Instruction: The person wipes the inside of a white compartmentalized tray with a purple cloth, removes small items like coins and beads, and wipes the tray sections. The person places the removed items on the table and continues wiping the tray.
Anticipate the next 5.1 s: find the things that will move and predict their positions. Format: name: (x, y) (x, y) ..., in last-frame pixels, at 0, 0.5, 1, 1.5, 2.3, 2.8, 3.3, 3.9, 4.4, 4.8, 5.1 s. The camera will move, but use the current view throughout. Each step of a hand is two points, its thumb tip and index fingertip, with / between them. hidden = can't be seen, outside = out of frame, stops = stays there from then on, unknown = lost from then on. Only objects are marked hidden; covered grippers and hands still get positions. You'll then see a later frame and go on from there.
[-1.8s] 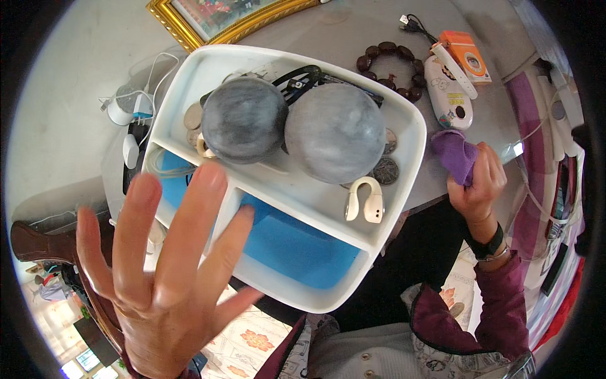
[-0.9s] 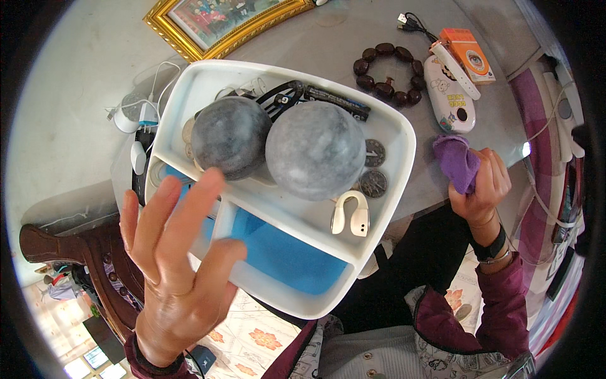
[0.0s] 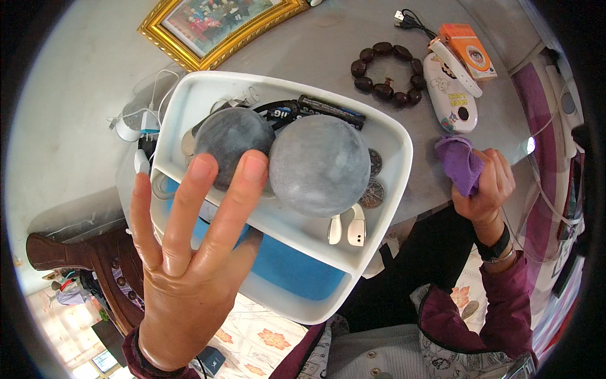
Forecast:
purple cloth: (460, 163) (458, 165) (456, 165) (454, 161) (263, 252) (301, 265) (398, 336) (269, 245) (294, 231) (269, 255) (304, 303)
white and blue compartment tray: (278, 196) (278, 196) (278, 196) (278, 196) (261, 174) (263, 175) (266, 181) (262, 181) (256, 174) (263, 167) (271, 165)
left hand: (235, 242)/(237, 246) (213, 300)/(167, 297) (219, 256)/(191, 231) (203, 336)/(175, 325) (199, 246)/(193, 190) (200, 244)/(194, 191) (191, 247)/(174, 199) (192, 255)/(176, 205) (195, 248)/(185, 199) (205, 244)/(199, 197) (213, 234)/(205, 196)
right hand: (457, 175)/(470, 152) (455, 177)/(470, 152) (453, 179)/(468, 153) (456, 176)/(469, 150) (304, 275)/(297, 271) (344, 322)/(335, 308) (446, 353)/(432, 334) (320, 335)/(290, 308) (338, 287)/(340, 267) (284, 337)/(279, 292) (267, 266)/(290, 268)

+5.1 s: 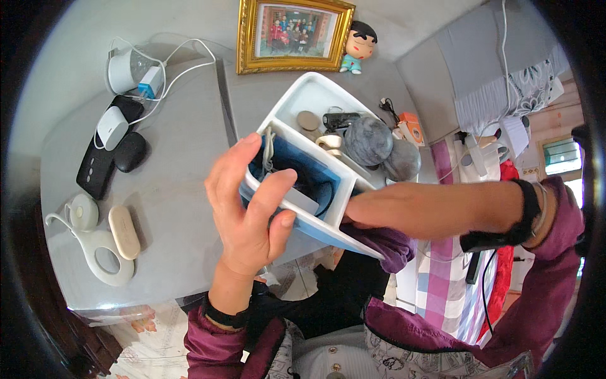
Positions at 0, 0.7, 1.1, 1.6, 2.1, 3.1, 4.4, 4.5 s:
purple cloth: (388, 246) (397, 236) (372, 224) (380, 211) (366, 185) (405, 255) (485, 262) (475, 255)
left hand: (294, 210)/(289, 172) (285, 205)/(282, 169) (288, 203)/(287, 171) (294, 201)/(293, 173) (323, 225)/(302, 175) (360, 242)/(353, 220) (341, 238)/(333, 226) (340, 239)/(333, 226)
right hand: (355, 229)/(352, 239) (431, 256)/(422, 233) (410, 263)/(394, 231) (398, 256)/(357, 230) (376, 222)/(361, 216) (336, 243)/(304, 234) (479, 260)/(464, 254) (461, 256)/(455, 248)

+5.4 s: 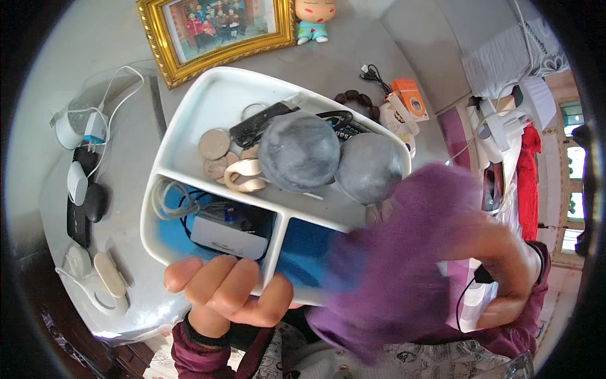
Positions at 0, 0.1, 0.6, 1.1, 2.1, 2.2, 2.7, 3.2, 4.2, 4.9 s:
purple cloth: (398, 265) (322, 253) (343, 235) (347, 223) (375, 285) (375, 287) (359, 286) (459, 282) (354, 290) (442, 267)
white and blue compartment tray: (275, 188) (272, 186) (272, 182) (277, 175) (278, 171) (276, 171) (281, 176) (280, 183) (274, 192) (273, 193)
left hand: (271, 277)/(279, 288) (278, 272)/(285, 284) (316, 280)/(295, 270) (315, 279)/(301, 267) (325, 274)/(311, 264) (324, 275)/(309, 266) (315, 271)/(298, 262) (305, 276)/(290, 278) (312, 292)/(285, 285) (295, 299)/(270, 300)
right hand: (448, 305)/(432, 237) (405, 303)/(373, 270) (367, 273)/(363, 257) (372, 295)/(341, 272) (328, 256)/(304, 253) (324, 263)/(301, 257) (367, 269)/(363, 256) (468, 296)/(450, 278) (395, 297)/(376, 276) (456, 297)/(457, 256)

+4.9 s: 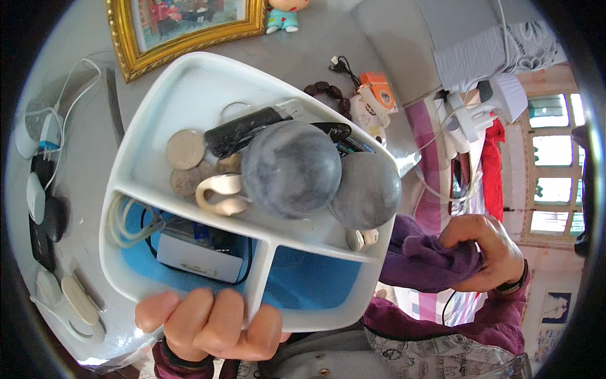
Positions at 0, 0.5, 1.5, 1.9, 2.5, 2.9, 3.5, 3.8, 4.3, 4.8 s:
purple cloth: (426, 258) (415, 250) (238, 369) outside (232, 272) (303, 285) (303, 303) (312, 363) (287, 334) (325, 314)
white and blue compartment tray: (248, 197) (264, 200) (258, 207) (250, 196) (248, 206) (210, 215) (212, 219) (224, 214) (244, 205) (247, 203)
left hand: (283, 311)/(256, 316) (260, 298)/(245, 310) outside unknown
right hand: (443, 286)/(441, 246) (429, 283)/(431, 242) (389, 175)/(388, 131) (392, 160)/(332, 153) (378, 230)/(318, 124) (327, 241)/(309, 143) (326, 226)/(304, 140) (337, 221)/(310, 140) (391, 219)/(332, 151) (379, 217)/(313, 141)

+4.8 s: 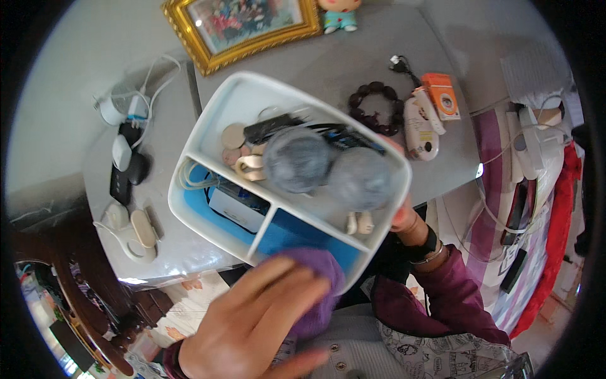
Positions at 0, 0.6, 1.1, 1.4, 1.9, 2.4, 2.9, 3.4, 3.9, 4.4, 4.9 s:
purple cloth: (312, 284) (248, 292) (244, 288) (242, 294) (281, 307) (280, 312) (275, 306) (268, 297) (259, 305) (291, 292) (254, 313)
white and blue compartment tray: (289, 182) (262, 184) (257, 182) (259, 182) (271, 189) (286, 185) (280, 187) (261, 188) (254, 188) (265, 192) (286, 190)
left hand: (315, 349)/(311, 288) (315, 315)/(261, 292) (299, 315)/(249, 305) (294, 303)/(273, 272) (274, 303)/(266, 291) (264, 303)/(263, 287) (333, 303)/(316, 259) (334, 317)/(269, 288) (312, 316)/(277, 273) (314, 299)/(299, 281) (228, 305)/(231, 298)
right hand: (393, 221)/(362, 138) (348, 221)/(346, 140) (343, 220)/(345, 139) (345, 218)/(345, 138) (360, 222)/(348, 137) (401, 253)/(375, 138) (370, 229)/(351, 139) (348, 225)/(349, 140) (343, 228)/(345, 140) (352, 231)/(348, 141) (397, 239)/(361, 150)

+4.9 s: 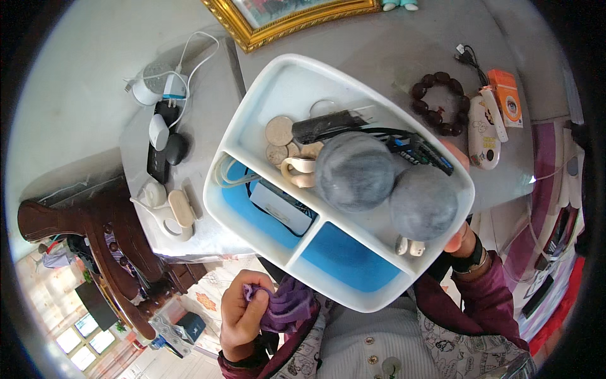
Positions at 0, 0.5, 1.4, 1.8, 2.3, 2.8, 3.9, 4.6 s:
purple cloth: (286, 305) (361, 282) (331, 282) (326, 292) (324, 300) (318, 296) (349, 292) (314, 301)
white and blue compartment tray: (336, 185) (337, 181) (372, 197) (372, 197) (367, 201) (373, 207) (359, 209) (336, 191)
left hand: (261, 295)/(265, 287) (352, 343)/(358, 284) (363, 306)/(318, 274) (379, 281)/(333, 264) (382, 289)/(353, 265) (360, 301)/(331, 255) (365, 309)/(369, 263) (308, 288)/(309, 277)
right hand: (445, 257)/(421, 148) (439, 248)/(418, 135) (394, 237)/(406, 140) (394, 236)/(406, 143) (391, 238)/(400, 145) (393, 237)/(402, 143) (393, 238)/(400, 145) (450, 241)/(451, 139)

